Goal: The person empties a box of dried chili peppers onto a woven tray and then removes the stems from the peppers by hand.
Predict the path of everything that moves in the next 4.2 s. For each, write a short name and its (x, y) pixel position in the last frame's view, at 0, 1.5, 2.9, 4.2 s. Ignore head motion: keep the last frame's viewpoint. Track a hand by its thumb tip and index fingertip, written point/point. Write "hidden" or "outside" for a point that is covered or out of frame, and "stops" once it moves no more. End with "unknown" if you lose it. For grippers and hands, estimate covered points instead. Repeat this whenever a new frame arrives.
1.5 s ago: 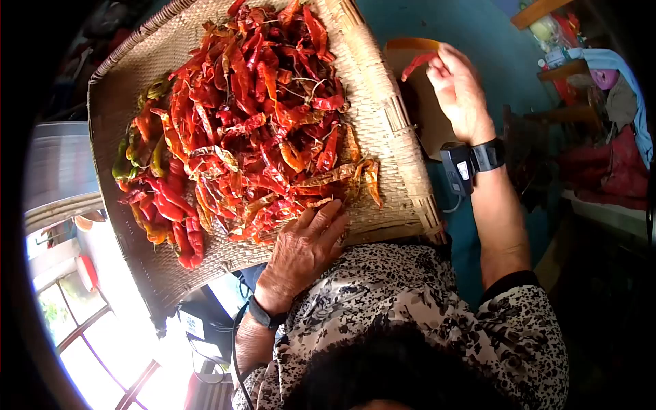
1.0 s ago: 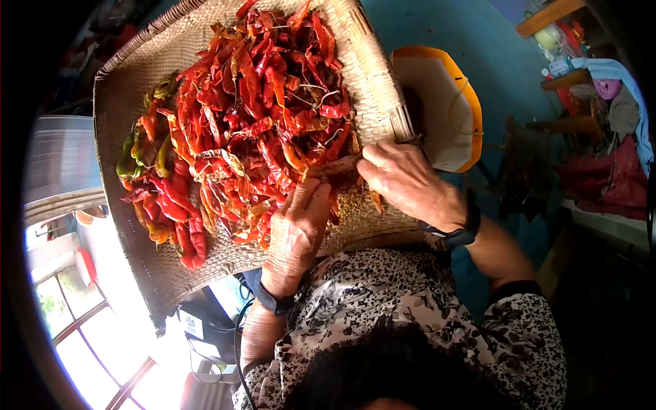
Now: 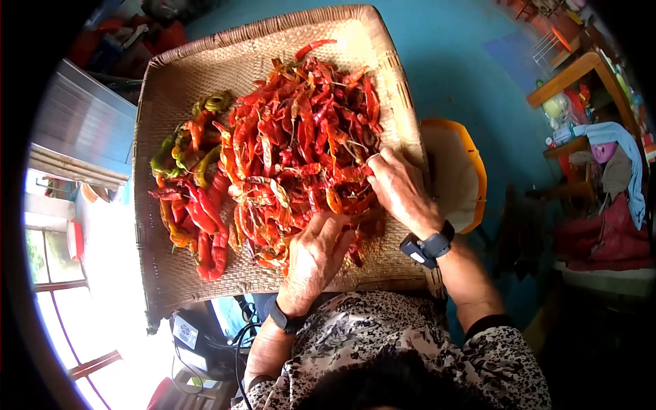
left hand: (347, 228)/(345, 215) (336, 219)/(323, 201) (297, 200)/(289, 184) (331, 216)/(335, 206)
right hand: (374, 172)/(376, 166) (417, 196)/(403, 195) (385, 188)/(377, 185) (419, 197)/(411, 185)

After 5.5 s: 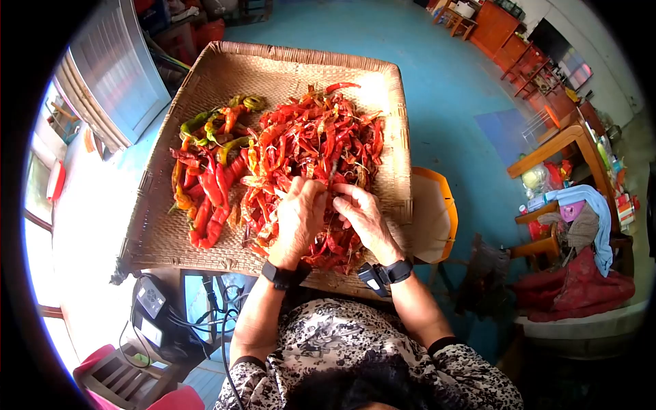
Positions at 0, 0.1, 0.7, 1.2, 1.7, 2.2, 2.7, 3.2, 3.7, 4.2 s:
dark brownish dried chili pepper: hidden (333, 190) (375, 188) (282, 325) (286, 318) (437, 189) hidden hidden hidden hidden
red dried chili pepper: hidden hidden hidden hidden hidden hidden (362, 219) (417, 191) hidden hidden
red-orange pointed chili pepper: hidden hidden hidden hidden hidden hidden hidden hidden (353, 205) (415, 199)
left hand: (321, 192)/(322, 188) (328, 197)/(328, 192) (350, 210)/(352, 198) (448, 282)/(451, 282) (448, 275)/(454, 274) (369, 239)/(374, 223) (346, 218)/(348, 210) (327, 213)/(329, 202) (345, 204)/(344, 200) (350, 243)/(348, 230)
right hand: (336, 197)/(334, 186) (334, 195)/(333, 186) (369, 193)/(362, 194) (286, 331)/(279, 323) (286, 329)/(285, 316) (434, 196)/(421, 190) (355, 214)/(358, 198) (411, 193)/(418, 183) (345, 213)/(343, 202) (416, 196)/(422, 184)

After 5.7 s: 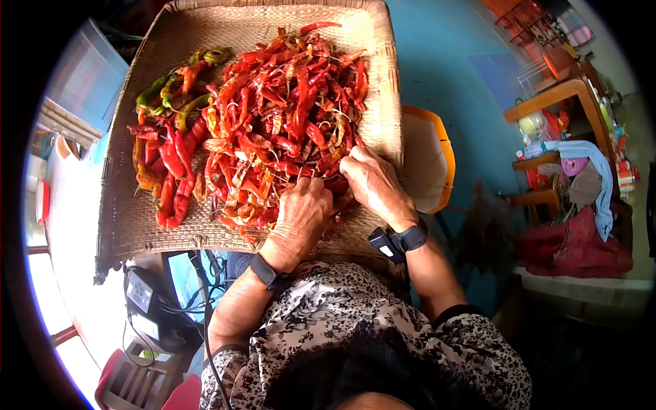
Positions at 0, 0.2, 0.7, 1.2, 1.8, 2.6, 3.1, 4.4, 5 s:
curved red dried chili pepper: hidden hidden hidden (316, 160) (401, 143) hidden hidden hidden hidden
pale tan dried chili pepper: hidden hidden hidden hidden hidden hidden hidden (347, 150) (385, 169)
left hand: (323, 202)/(320, 202) (321, 203)/(318, 203) (319, 202)/(316, 201) (328, 167)/(323, 164) (349, 209)/(339, 197) (346, 155)/(343, 158) (316, 168)/(313, 159) (333, 151)/(327, 143) (334, 146)/(336, 125)
right hand: (352, 169)/(351, 166) (348, 174)/(347, 171) (362, 122)/(359, 128) (432, 128)/(418, 128) (411, 140)/(398, 141) (332, 173)/(330, 163) (409, 139)/(393, 132) (358, 151)/(351, 144) (389, 149)/(378, 160)

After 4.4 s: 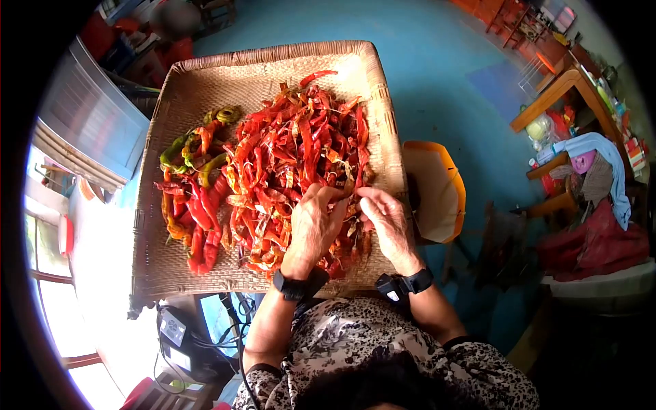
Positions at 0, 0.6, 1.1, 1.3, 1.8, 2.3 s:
pale tan dried chili pepper: (354, 198) (388, 212) hidden hidden hidden hidden
orange dried chili pepper: hidden hidden (353, 169) (360, 176) (392, 197) hidden
left hand: (341, 200)/(335, 193) (341, 196)/(340, 177) (353, 173)/(345, 175) (360, 184)/(350, 185) (369, 208)/(367, 202) (345, 184)/(342, 181)
right hand: (362, 198)/(357, 191) (389, 193)/(382, 204) (427, 177)/(418, 179) (405, 185)/(396, 184) (401, 191)/(395, 193) (395, 190)/(387, 184)

